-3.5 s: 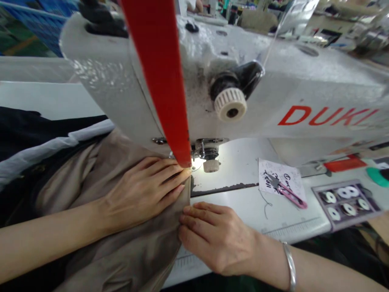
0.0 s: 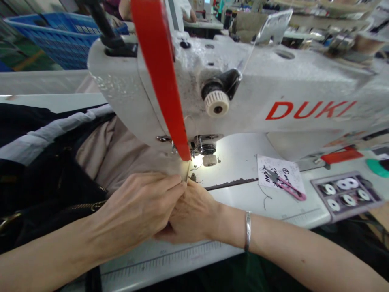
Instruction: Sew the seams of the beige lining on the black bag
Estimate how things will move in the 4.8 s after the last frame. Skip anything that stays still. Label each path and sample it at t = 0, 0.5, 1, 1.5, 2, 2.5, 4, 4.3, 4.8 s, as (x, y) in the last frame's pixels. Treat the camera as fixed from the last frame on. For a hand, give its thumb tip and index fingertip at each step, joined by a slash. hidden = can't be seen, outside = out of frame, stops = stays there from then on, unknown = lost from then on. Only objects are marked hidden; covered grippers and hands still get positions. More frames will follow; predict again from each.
black bag with beige lining: (73, 166) (75, 163) (75, 164) (78, 168) (82, 166) (88, 166) (93, 161) (90, 163) (90, 160)
right hand: (147, 232)/(155, 201) (200, 177)/(196, 180) (197, 172)/(193, 174) (198, 172)/(193, 172) (200, 173)/(193, 175) (204, 169)/(202, 175) (205, 171)/(200, 175) (204, 169)/(204, 176) (205, 169)/(206, 176)

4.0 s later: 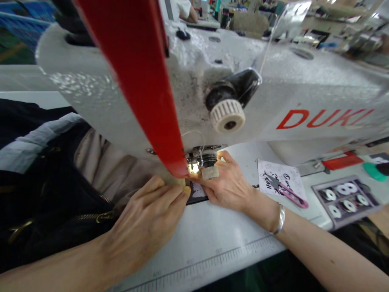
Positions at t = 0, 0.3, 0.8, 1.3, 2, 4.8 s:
black bag with beige lining: (72, 174) (70, 176) (70, 172) (69, 167) (68, 163) outside
pink thread snips: (290, 194) (290, 194) (290, 194) (290, 194) (290, 194) outside
left hand: (179, 199)/(186, 201) (178, 195)/(187, 194) (180, 189)/(188, 186) (181, 181)/(183, 185) (182, 178)/(185, 179) unknown
right hand: (204, 179)/(197, 183) (202, 177)/(202, 184) (204, 176)/(204, 184) (207, 172)/(204, 177) (209, 170)/(207, 177) outside

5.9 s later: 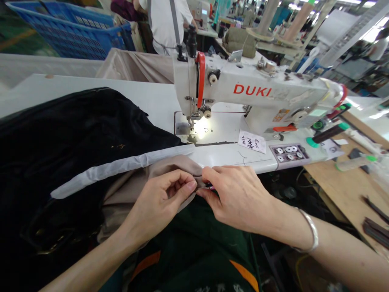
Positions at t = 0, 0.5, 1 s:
black bag with beige lining: (94, 170) (86, 176) (75, 176)
pink thread snips: (208, 185) (204, 186) (247, 140)
left hand: (196, 184)/(193, 190) (201, 182)/(197, 191) (19, 254)/(22, 244)
right hand: (204, 190)/(209, 186) (205, 191)/(208, 191) (240, 140)/(245, 138)

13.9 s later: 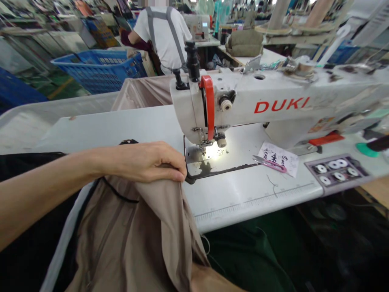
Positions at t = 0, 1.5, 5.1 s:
black bag with beige lining: (112, 227) (134, 212) (151, 202)
left hand: (181, 176)/(181, 181) (188, 176)/(187, 177) (184, 147)/(178, 145)
right hand: outside/(167, 267) (188, 191)/(202, 188) (203, 167)/(203, 165)

